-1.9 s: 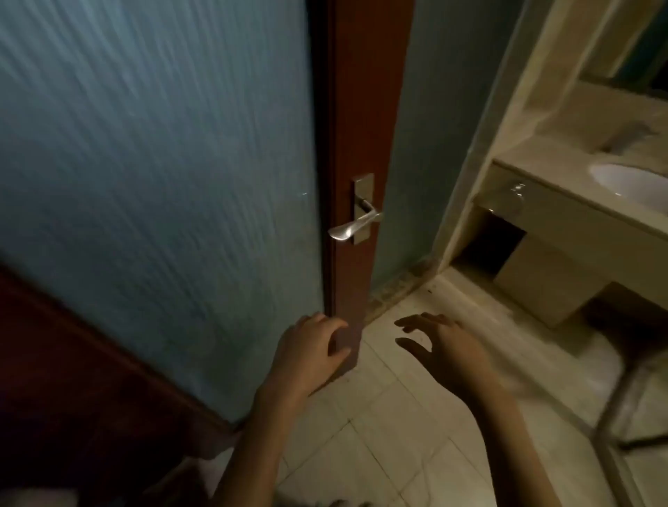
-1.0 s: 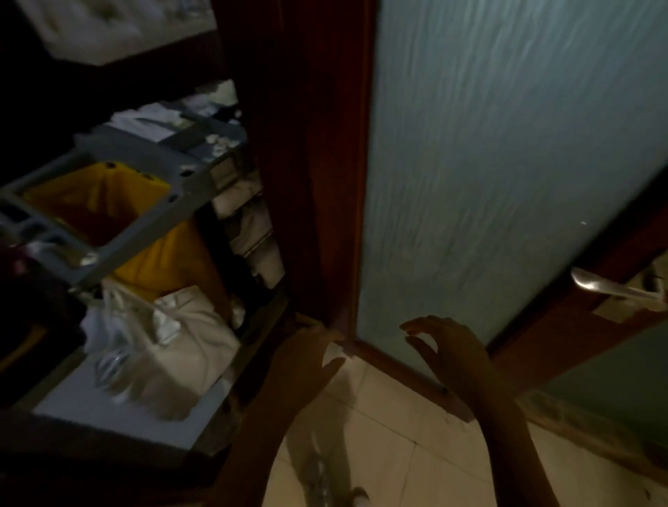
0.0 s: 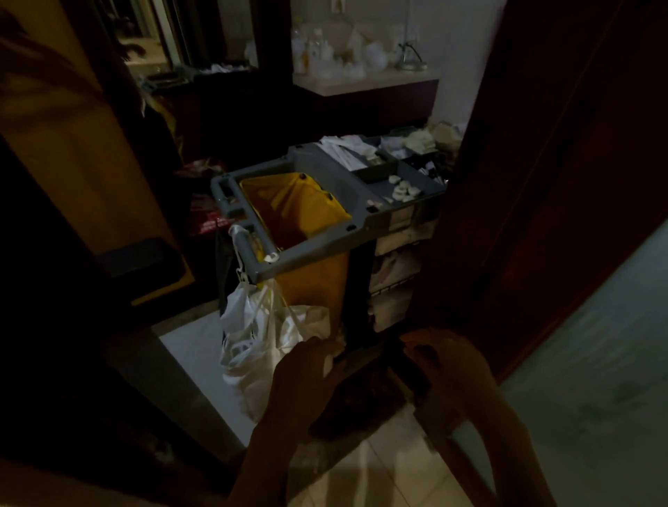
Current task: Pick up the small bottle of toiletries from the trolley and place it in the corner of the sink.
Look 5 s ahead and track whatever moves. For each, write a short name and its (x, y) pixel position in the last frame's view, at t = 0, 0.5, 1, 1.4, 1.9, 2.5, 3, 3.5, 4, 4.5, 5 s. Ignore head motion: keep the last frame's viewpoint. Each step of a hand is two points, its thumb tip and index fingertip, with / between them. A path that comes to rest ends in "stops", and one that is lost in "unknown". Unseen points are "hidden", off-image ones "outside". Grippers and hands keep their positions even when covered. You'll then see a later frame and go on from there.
grey housekeeping trolley with yellow bag: (350, 209) (350, 209) (350, 209) (361, 199) (359, 193) (342, 192) (317, 196) (314, 200) (310, 202) (296, 199) (297, 197)
left hand: (344, 353)/(342, 337) (341, 267)/(343, 259) (383, 194)/(386, 185) (385, 197)/(382, 201) (384, 200)/(386, 195) (363, 201)/(366, 202) (346, 204)/(332, 211) (374, 205)/(367, 212) (373, 218)/(366, 223) (359, 216)/(348, 226) (369, 192)/(357, 180)
right hand: (407, 349)/(399, 335) (374, 268)/(370, 264) (394, 196)/(393, 194) (383, 198)/(384, 204) (383, 202)/(384, 207) (361, 206)/(362, 212) (362, 200)/(358, 203) (390, 197)/(393, 202) (388, 205)/(389, 204) (379, 192)/(381, 199) (372, 206)/(377, 202)

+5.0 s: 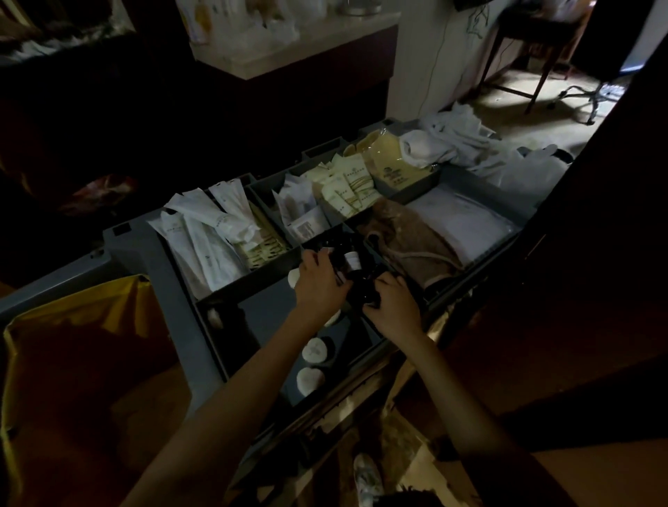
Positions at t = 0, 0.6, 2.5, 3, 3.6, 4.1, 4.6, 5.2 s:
small dark toiletry bottle with white label: hidden (364, 295) (437, 336) outside hidden hidden hidden hidden
left hand: (352, 278)/(328, 254) (384, 303)/(353, 289) (449, 306)/(463, 324) unknown
right hand: (361, 303)/(366, 288) (378, 262)/(371, 262) unknown

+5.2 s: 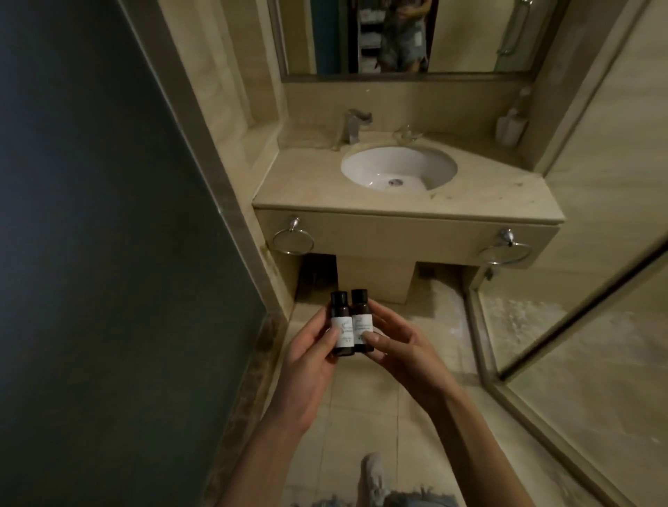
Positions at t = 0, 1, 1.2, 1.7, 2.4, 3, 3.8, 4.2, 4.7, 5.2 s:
small dark toiletry bottle with white label: (361, 321) (306, 165) (303, 159) (296, 122) (300, 123) (291, 110) stops
small dark toiletry bottle with white label: (341, 324) (290, 158) (288, 145) (285, 107) (291, 116) (286, 116) (285, 112) (288, 110) (298, 107) (295, 105)
left hand: (340, 333)/(341, 303) (296, 163)/(293, 155) (295, 150)/(291, 142) (290, 110)/(288, 106) (294, 120)/(291, 117) (289, 121)/(286, 118) (289, 119)/(284, 113) (290, 114)/(287, 113) (291, 121)/(288, 119) (295, 105)/(292, 106)
right hand: (364, 341)/(358, 302) (303, 159)/(300, 154) (299, 152)/(298, 148) (294, 116)/(293, 112) (298, 120)/(298, 116) (290, 109)/(291, 105) (298, 110)/(296, 107) (291, 116)/(290, 114) (298, 114)/(301, 111) (295, 111)/(297, 110)

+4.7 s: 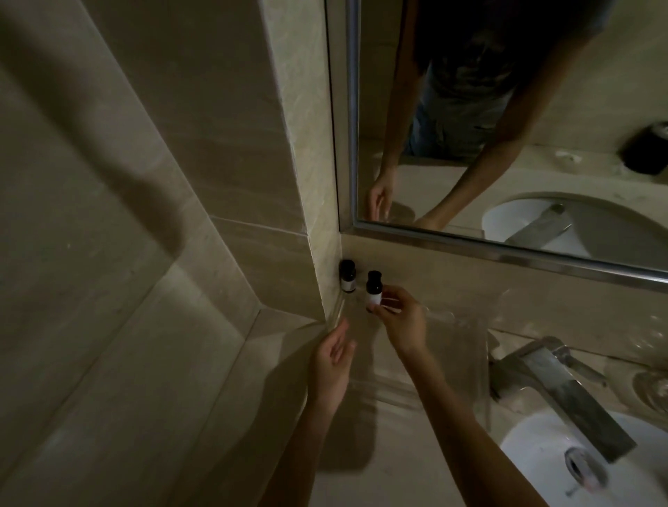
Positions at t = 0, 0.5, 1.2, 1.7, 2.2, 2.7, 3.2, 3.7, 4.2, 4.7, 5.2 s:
small dark toiletry bottle with white label: (374, 292) (364, 282) (362, 278) (363, 284) (363, 284) (363, 284) hidden hidden hidden hidden hidden
left hand: (354, 343)/(345, 318) (365, 285)/(356, 272) (364, 313)/(360, 285) (360, 403)/(356, 376) outside outside unknown
right hand: (369, 303)/(377, 290) (363, 289)/(367, 280) (367, 290)/(371, 281) (384, 381)/(386, 373) outside unknown

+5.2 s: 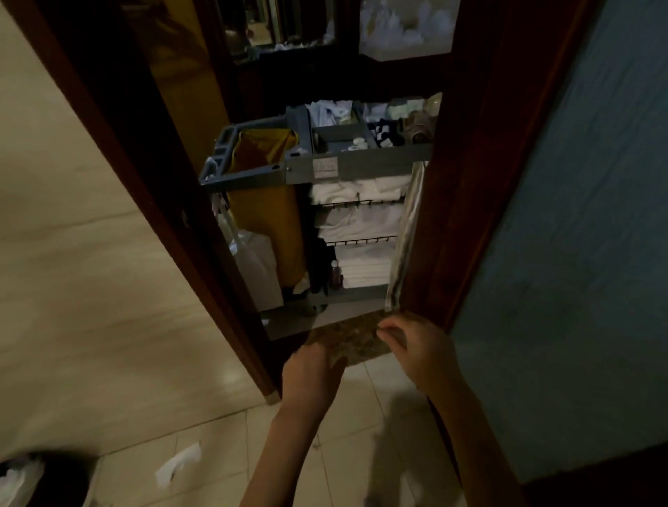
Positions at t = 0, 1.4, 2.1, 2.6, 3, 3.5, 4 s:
small dark toiletry bottle with white label: hidden (384, 128) (384, 128) (384, 128) (383, 120) (359, 109) (358, 115)
left hand: (344, 351)/(332, 346) (343, 179)/(345, 169) (367, 130)/(367, 120) (367, 131)/(368, 120) (367, 128)/(367, 121) (360, 113)/(364, 111) (359, 120)/(363, 120)
right hand: (379, 331)/(380, 328) (359, 177)/(360, 180) (387, 122)/(389, 121) (378, 132)/(392, 124) (382, 120)/(389, 116) (364, 113)/(361, 113) (378, 118)/(377, 117)

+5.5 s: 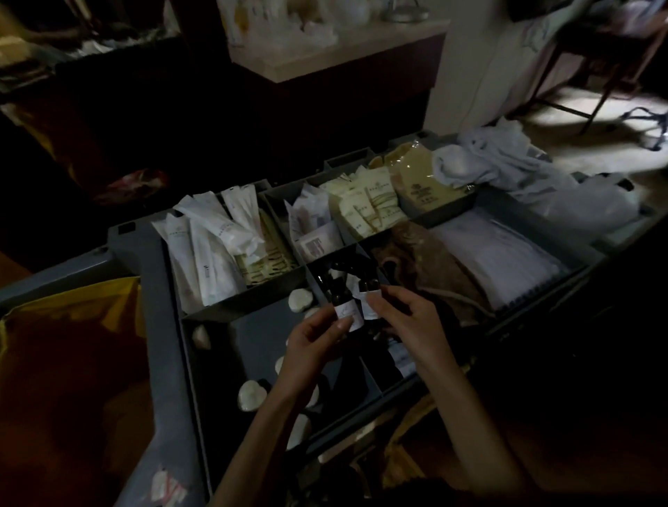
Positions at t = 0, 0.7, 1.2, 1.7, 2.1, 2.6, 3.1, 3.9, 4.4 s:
small dark toiletry bottle with white label: (345, 308) outside outside hidden hidden hidden hidden hidden hidden
small dark toiletry bottle with white label: (369, 299) outside hidden hidden hidden hidden hidden hidden hidden
left hand: (349, 318)/(356, 304) outside outside unknown
right hand: (367, 295)/(366, 294) outside unknown

